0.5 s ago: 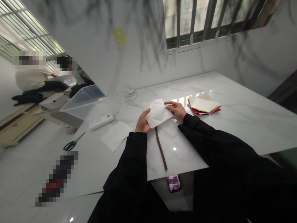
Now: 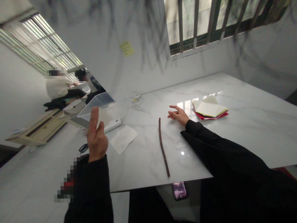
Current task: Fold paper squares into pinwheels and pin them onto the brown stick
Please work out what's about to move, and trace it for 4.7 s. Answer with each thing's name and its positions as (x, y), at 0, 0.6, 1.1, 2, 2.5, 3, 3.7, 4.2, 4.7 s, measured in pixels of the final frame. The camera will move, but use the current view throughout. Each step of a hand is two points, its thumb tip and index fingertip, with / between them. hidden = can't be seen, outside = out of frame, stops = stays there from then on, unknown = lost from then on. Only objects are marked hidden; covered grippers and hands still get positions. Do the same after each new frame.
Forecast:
white paper square: (101, 118) (125, 135) (124, 130) (121, 131) (119, 134) stops
white paper square: (210, 108) (210, 108) (210, 108) (210, 108) (210, 108) (210, 108) (210, 108) (210, 108) (205, 102)
left hand: (106, 120)/(97, 108) (133, 134)/(130, 127) (132, 129)/(128, 126) (133, 127)/(129, 128) (144, 114)/(144, 117) (151, 118)/(148, 127) stops
right hand: (168, 112)/(169, 107) (168, 115)/(167, 113) (169, 115)/(166, 114) (168, 114)/(167, 115) (169, 114)/(168, 115) (188, 105)/(187, 102) (202, 108)/(200, 105) (201, 106)/(203, 102) (204, 106)/(205, 107)

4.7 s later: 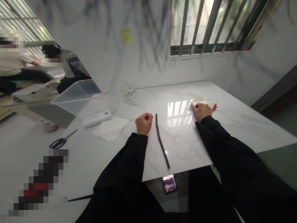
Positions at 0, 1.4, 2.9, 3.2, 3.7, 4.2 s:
white paper square: (203, 102) (203, 92) (159, 108) (158, 109) (159, 110) (160, 112)
left hand: (151, 114)/(147, 122) (153, 113)/(152, 120) (150, 110)/(148, 110) (152, 115)/(147, 115) (153, 113)/(146, 108) (153, 113)/(150, 110)
right hand: (195, 107)/(196, 108) (208, 94)/(207, 94) (163, 111)/(165, 112) (162, 114)/(163, 114) (161, 115)/(162, 115) (167, 105)/(165, 115)

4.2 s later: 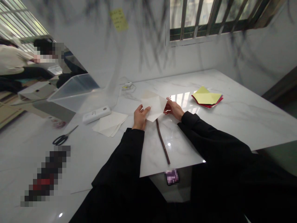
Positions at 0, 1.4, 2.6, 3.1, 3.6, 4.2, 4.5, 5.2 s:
white paper square: (155, 107) (155, 109) (157, 110) (157, 110) (158, 111) (158, 111) (159, 112) (164, 102)
left hand: (151, 107)/(148, 104) (156, 109)/(153, 105) (156, 109)/(153, 107) (156, 109)/(154, 108) (157, 110)/(155, 108) (158, 111)/(155, 107) (159, 111)/(156, 107) (157, 115)/(160, 109)
right hand: (166, 97)/(165, 108) (159, 109)/(164, 112) (158, 110)/(160, 111) (158, 110)/(160, 111) (158, 110)/(161, 113) (158, 111)/(161, 113) (158, 112)/(159, 112) (164, 102)/(165, 104)

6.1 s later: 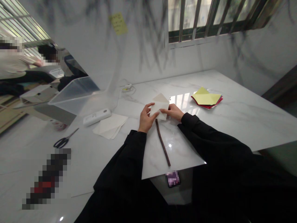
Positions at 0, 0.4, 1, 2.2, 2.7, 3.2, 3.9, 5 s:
white paper square: (161, 106) (157, 106) (160, 106) (157, 107) (156, 112) stops
left hand: (160, 112)/(155, 104) (158, 112)/(149, 102) (158, 110)/(156, 109) (155, 109)/(149, 106) (156, 111)/(149, 105) (157, 111)/(150, 104) (157, 109)/(156, 109) (159, 110)/(158, 110)
right hand: (159, 110)/(161, 112) (159, 109)/(160, 111) (159, 110)/(161, 112) (162, 101)/(159, 106) (160, 110)/(159, 112) stops

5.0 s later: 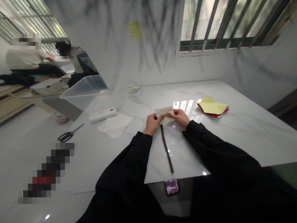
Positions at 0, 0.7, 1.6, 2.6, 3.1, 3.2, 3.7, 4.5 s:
right hand: (166, 114)/(165, 113) (171, 107)/(170, 110) (172, 106)/(171, 113) (167, 113)/(166, 113) (167, 115)/(165, 114) (170, 115)/(167, 109) (177, 103)/(178, 104) (177, 107)/(179, 108)

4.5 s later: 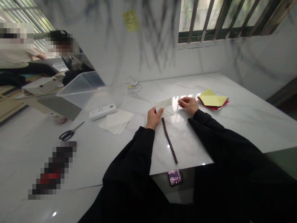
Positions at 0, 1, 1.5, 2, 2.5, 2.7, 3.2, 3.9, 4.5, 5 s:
right hand: (178, 100)/(179, 102) (167, 109)/(167, 109) (166, 109)/(167, 110) (167, 108)/(167, 108) (166, 109)/(167, 109) (167, 109)/(167, 109) (166, 109)/(167, 110) (166, 108)/(167, 106) (166, 107)/(168, 98) (167, 107)/(167, 105)

